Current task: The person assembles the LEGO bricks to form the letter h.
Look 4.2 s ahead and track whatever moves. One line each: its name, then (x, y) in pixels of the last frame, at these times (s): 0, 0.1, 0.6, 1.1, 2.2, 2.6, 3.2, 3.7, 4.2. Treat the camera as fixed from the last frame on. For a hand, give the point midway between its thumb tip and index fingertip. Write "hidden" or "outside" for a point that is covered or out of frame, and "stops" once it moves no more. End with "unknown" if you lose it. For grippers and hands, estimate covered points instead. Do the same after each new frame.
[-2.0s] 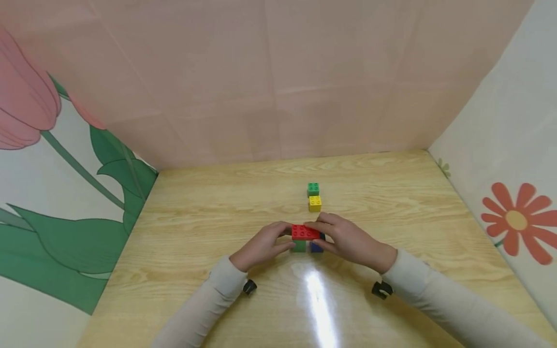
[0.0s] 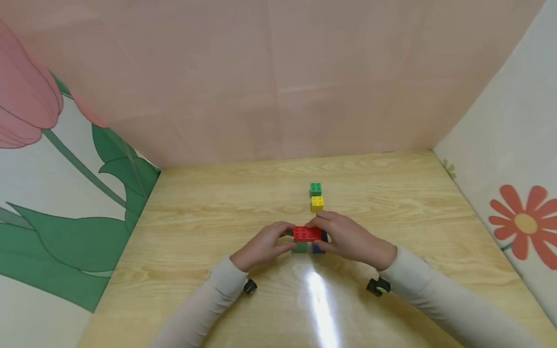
yellow LEGO brick: (317, 203) (317, 203) (317, 203) (317, 203) (317, 204) (318, 205) (317, 199) (306, 207) (301, 216)
right hand: (321, 238) (321, 238) (322, 239) (323, 228) (329, 203) (330, 203) (329, 199) (319, 208) (314, 218)

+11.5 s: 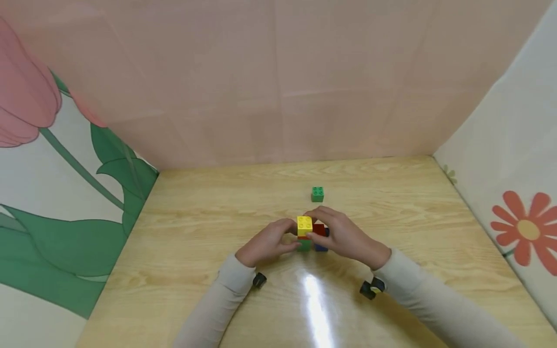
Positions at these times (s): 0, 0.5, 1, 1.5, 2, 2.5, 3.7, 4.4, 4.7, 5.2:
small square green LEGO brick: (318, 194) (318, 194) (318, 194) (318, 194) (317, 195) (316, 197) (309, 209) (303, 219) stops
right hand: (314, 228) (319, 218) (336, 184) (334, 188) (331, 193) (332, 193) (326, 207) (320, 218) stops

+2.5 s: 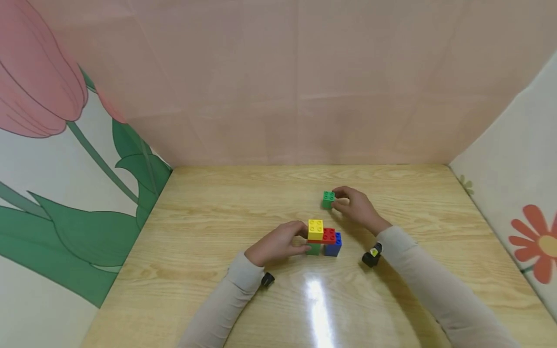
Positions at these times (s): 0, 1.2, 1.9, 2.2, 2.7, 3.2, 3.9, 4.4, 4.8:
small square green LEGO brick: (328, 200) (323, 210) (317, 220) stops
right hand: (343, 197) (339, 210) (332, 221) stops

